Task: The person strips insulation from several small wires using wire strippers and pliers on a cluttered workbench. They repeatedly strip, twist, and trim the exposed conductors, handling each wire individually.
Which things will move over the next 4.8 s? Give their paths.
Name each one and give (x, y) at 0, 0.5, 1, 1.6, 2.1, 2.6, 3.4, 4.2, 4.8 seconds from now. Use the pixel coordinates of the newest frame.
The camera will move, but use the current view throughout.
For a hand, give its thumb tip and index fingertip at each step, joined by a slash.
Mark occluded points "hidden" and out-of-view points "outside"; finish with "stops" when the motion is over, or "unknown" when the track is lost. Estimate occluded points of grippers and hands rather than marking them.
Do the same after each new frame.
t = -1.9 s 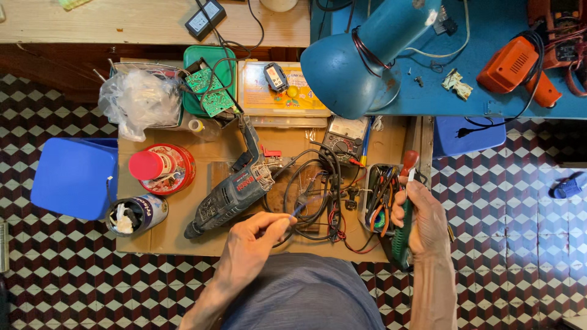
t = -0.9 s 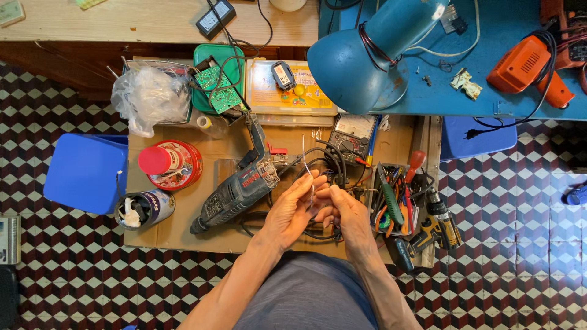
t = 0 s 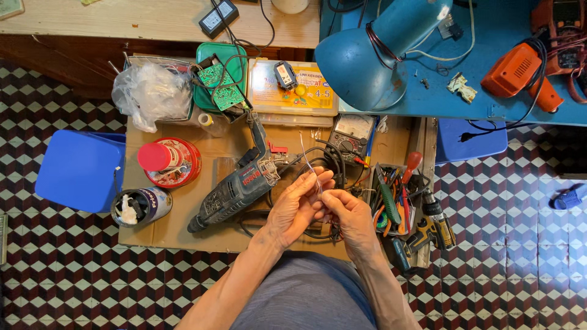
short thin blue-white wire: (310, 168) (333, 174) (330, 185) (330, 186) (339, 190) (343, 191) (349, 186) (353, 185) (356, 187)
left hand: (309, 178)/(319, 170) (319, 187)/(327, 193) (325, 190)/(330, 193) (320, 190)/(325, 194) (309, 181)/(314, 169) (338, 204)/(343, 170) (335, 189)/(343, 184) (344, 188)/(352, 186) (332, 173)/(338, 177)
right hand: (328, 195)/(318, 197) (337, 195)/(326, 195) (339, 197)/(331, 198) (349, 194)/(341, 198) (354, 194)/(345, 199) (361, 195)/(354, 201) (363, 189)/(351, 189) (358, 187)/(352, 190) (377, 190)/(368, 193)

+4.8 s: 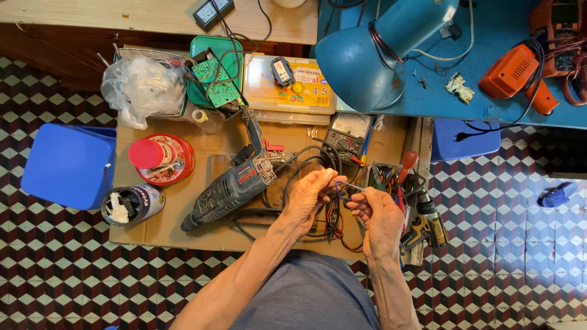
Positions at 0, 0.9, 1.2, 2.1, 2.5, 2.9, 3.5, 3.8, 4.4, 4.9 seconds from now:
short thin blue-white wire: (351, 186) (371, 182) hidden hidden hidden hidden hidden hidden hidden hidden
left hand: (328, 172)/(333, 176) (288, 153)/(294, 153) (297, 156)/(303, 156) (321, 166)/(333, 170) (342, 185)/(341, 181) (366, 187)/(361, 181) (373, 179)/(373, 178) (379, 169)/(382, 168) (411, 166)/(418, 156) (341, 182)/(325, 154)
right hand: (372, 190)/(363, 193) (385, 193)/(378, 195) (348, 185)/(350, 173) (335, 186)/(334, 182) (352, 182)/(349, 175) (371, 181)/(372, 172) (386, 178)/(383, 170) (397, 171)/(387, 165) (415, 168)/(411, 158) (464, 71)/(460, 66)

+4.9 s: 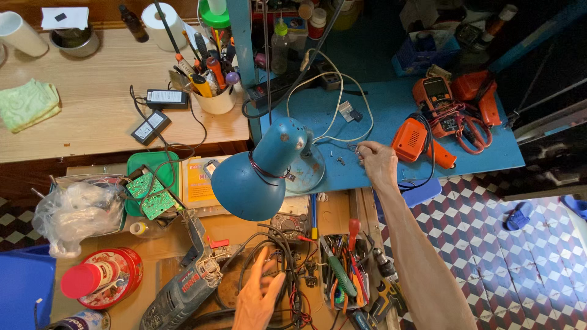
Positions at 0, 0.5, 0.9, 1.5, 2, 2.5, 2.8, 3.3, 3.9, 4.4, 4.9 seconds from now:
black drill power cord: (266, 266) (266, 266) (266, 266) (266, 266) (214, 321) (220, 320) (222, 316) (234, 324) outside outside outside
left hand: (279, 277)/(261, 247) (255, 296)/(253, 284) (218, 299)/(222, 292) (218, 329)/(215, 307) outside/(239, 308) (199, 323)/(206, 315) (244, 322)/(240, 309) (263, 318)/(254, 300) (250, 303)/(254, 294) (239, 307)/(241, 296) outside/(254, 326)
right hand: (363, 148)/(360, 144) (355, 143)/(351, 143) (359, 140)/(353, 150) outside/(269, 307) outside outside outside outside/(268, 320) (279, 325)/(272, 309) (274, 328)/(267, 305) (245, 312)/(240, 311)

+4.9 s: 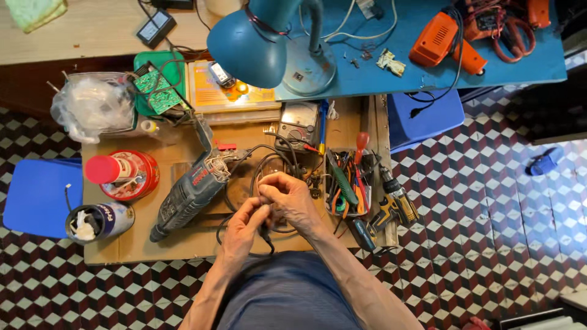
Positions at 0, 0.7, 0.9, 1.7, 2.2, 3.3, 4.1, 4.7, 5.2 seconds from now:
short dark cable offcut: hidden hidden hidden hidden hidden (372, 148) (329, 132) (316, 141) (339, 132)
left hand: (266, 209)/(272, 203) (216, 201)/(215, 187) (206, 203)/(205, 190) (220, 212)/(221, 199) (225, 215)/(227, 204) (233, 210)/(234, 200) (235, 219)/(238, 207) (233, 218)/(235, 205) (221, 215)/(227, 205)
right hand: (264, 186)/(260, 188) (349, 203)/(357, 194) (341, 196)/(367, 185) (331, 201)/(354, 189) (354, 177)/(358, 172) (376, 159)/(376, 161) (345, 155)/(344, 151) (334, 157)/(333, 152) (350, 143)/(354, 137)

